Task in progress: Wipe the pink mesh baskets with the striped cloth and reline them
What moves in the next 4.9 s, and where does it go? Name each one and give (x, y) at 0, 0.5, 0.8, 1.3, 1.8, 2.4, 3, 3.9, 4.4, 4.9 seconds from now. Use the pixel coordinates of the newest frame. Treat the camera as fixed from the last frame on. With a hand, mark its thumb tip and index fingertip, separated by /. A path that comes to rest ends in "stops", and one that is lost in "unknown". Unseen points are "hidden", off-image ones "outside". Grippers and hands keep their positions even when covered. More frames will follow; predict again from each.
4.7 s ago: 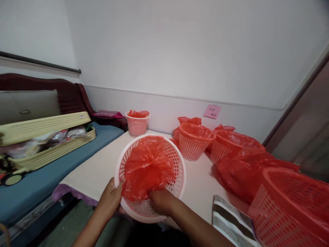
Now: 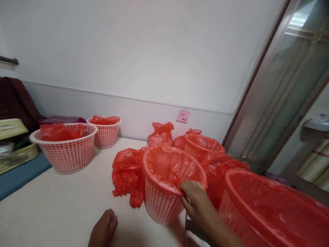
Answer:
small pink mesh basket: (170, 187) (163, 227) (165, 238) outside outside outside stops
red plastic liner bag: (173, 169) (164, 207) (164, 207) (160, 204) (166, 205) (170, 205) (172, 205) (157, 237) (151, 225) (150, 220)
left hand: (116, 217)/(113, 223) (111, 215)/(124, 216) (122, 211)/(122, 217) (118, 211)/(110, 223) (130, 216)/(124, 217) outside outside (125, 183)/(131, 186) (118, 171)/(125, 169) (103, 172)/(107, 153)
right hand: (182, 194)/(182, 199) outside (219, 231)/(212, 215) (214, 225)/(212, 226) (221, 227)/(223, 236) (234, 225)/(241, 237) (213, 239)/(219, 246) unknown

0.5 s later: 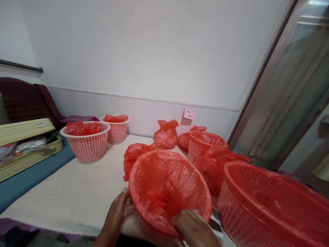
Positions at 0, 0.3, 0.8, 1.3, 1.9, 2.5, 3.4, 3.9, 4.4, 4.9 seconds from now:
small pink mesh basket: (167, 199) (168, 200) (168, 204) (178, 213) (198, 212) stops
red plastic liner bag: (168, 189) (168, 187) (165, 185) (169, 185) (173, 186) (174, 183) (162, 203) (158, 198) (157, 192) (160, 189)
left hand: (127, 189)/(136, 192) (136, 183)/(136, 189) (133, 182)/(128, 190) (143, 181)/(138, 184) (174, 224)/(173, 213) (173, 203)/(167, 209) (139, 162)/(142, 164) (133, 153)/(138, 153) (122, 154)/(124, 141) (95, 167)/(99, 162)
right hand: (174, 234)/(172, 233) (208, 199)/(205, 189) (207, 198)/(205, 199) (212, 198)/(213, 205) (222, 196)/(227, 205) (198, 194)/(202, 197) outside unknown

